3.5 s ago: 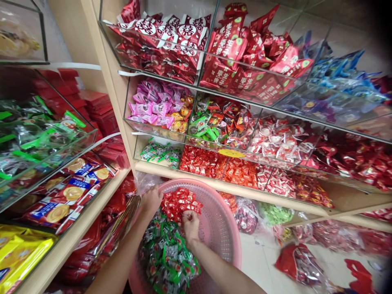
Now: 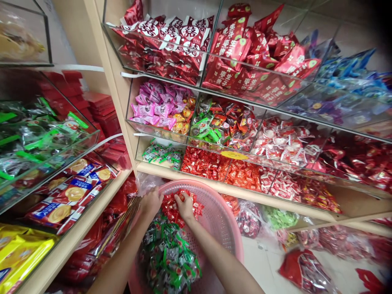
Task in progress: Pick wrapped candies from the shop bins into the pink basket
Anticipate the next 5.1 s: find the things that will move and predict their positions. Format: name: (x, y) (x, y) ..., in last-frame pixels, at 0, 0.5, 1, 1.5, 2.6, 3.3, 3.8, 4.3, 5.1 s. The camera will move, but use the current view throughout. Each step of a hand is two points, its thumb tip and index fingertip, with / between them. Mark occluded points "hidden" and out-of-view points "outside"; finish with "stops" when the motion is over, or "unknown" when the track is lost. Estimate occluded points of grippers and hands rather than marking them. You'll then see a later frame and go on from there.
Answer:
handful of red wrapped candies: hidden hidden hidden hidden hidden hidden (206, 160) (211, 161) (189, 201)
left hand: (161, 192)/(158, 190) (161, 192)/(158, 190) (160, 193)/(158, 190) (161, 193)/(158, 189) (161, 193)/(158, 191) (160, 193)/(158, 189) (160, 193)/(158, 190) (160, 193)/(158, 190) (170, 190)/(170, 183)
right hand: (175, 194)/(178, 197) (176, 191)/(174, 194) (179, 187)/(176, 187) (194, 194)/(198, 197) (182, 195)/(187, 202) (202, 169)/(200, 159) (206, 164)/(200, 158) (204, 159)/(206, 156) (182, 199)/(184, 196)

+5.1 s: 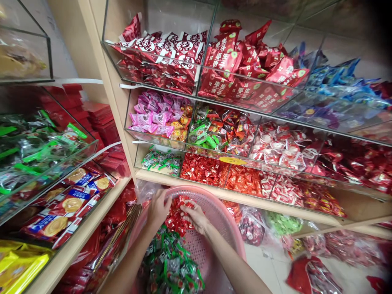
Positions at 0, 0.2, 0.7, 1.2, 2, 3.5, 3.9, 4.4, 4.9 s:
handful of red wrapped candies: (189, 208) (185, 215) (189, 220) (187, 227) (195, 218) hidden hidden hidden hidden
left hand: (170, 197)/(170, 190) (177, 207)/(178, 207) (170, 203)/(170, 205) (180, 230)/(188, 219) (176, 198)/(175, 197) (157, 210)/(159, 204) (150, 209)/(151, 203) (174, 210)/(178, 212) (184, 217)/(183, 205)
right hand: (181, 207)/(184, 203) (176, 218)/(179, 212) (181, 221)/(182, 215) (182, 224)/(182, 221) (195, 210)/(189, 215) (185, 216)/(191, 213) (185, 214)/(187, 210) (185, 219)/(183, 208) (194, 216)/(190, 212)

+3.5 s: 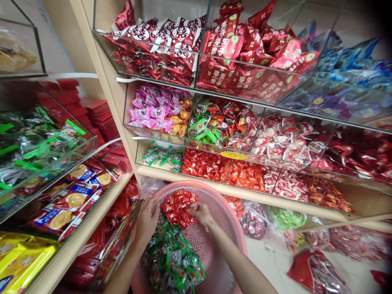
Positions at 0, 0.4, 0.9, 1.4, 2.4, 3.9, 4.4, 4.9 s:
handful of red wrapped candies: hidden hidden hidden hidden hidden hidden (201, 166) (200, 204)
left hand: (159, 205)/(160, 200) (152, 204)/(152, 199) (174, 205)/(178, 207) (183, 212)/(183, 200) (179, 206)/(176, 199) (153, 209)/(147, 200) stops
right hand: (186, 211)/(192, 208) (185, 209)/(188, 205) (185, 214)/(183, 204) (193, 211)/(190, 207) (196, 209)/(196, 212) (191, 168)/(196, 163) (194, 163)/(198, 164) (191, 201)/(196, 202)

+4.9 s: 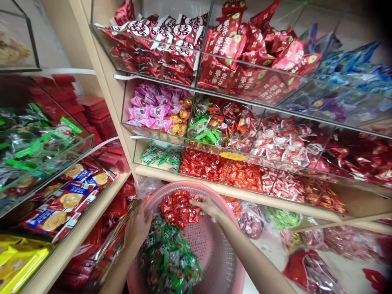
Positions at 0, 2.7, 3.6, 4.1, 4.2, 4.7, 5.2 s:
left hand: (151, 210)/(145, 201) (191, 223)/(195, 218) (143, 202)/(144, 198) (143, 208)/(144, 203) stops

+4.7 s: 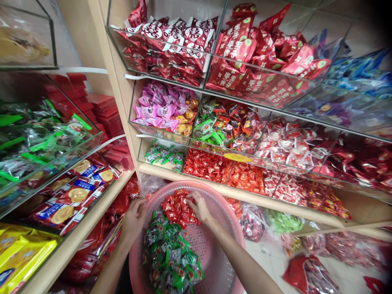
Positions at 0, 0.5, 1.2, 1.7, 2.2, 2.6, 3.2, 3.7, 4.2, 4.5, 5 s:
handful of red wrapped candies: hidden hidden hidden hidden hidden hidden hidden (214, 169) (205, 199) stops
left hand: (145, 207)/(147, 201) (147, 207)/(148, 202) (149, 205)/(149, 200) (155, 196)/(156, 192) (175, 186)/(169, 188) (175, 186)/(167, 189) stops
right hand: (189, 200)/(187, 199) (203, 191)/(197, 193) (197, 198)/(200, 197) (195, 192)/(197, 191) unknown

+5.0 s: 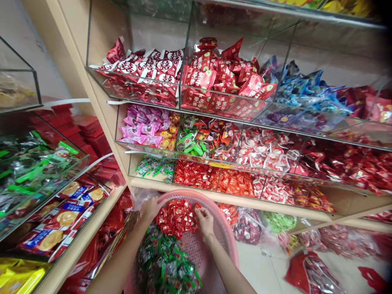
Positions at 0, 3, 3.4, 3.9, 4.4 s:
handful of red wrapped candies: hidden hidden hidden (196, 199) (200, 217)
right hand: (196, 209)/(198, 210) (201, 183)/(204, 182) (210, 179)/(207, 177) (191, 198)/(193, 199) (200, 216)/(198, 217)

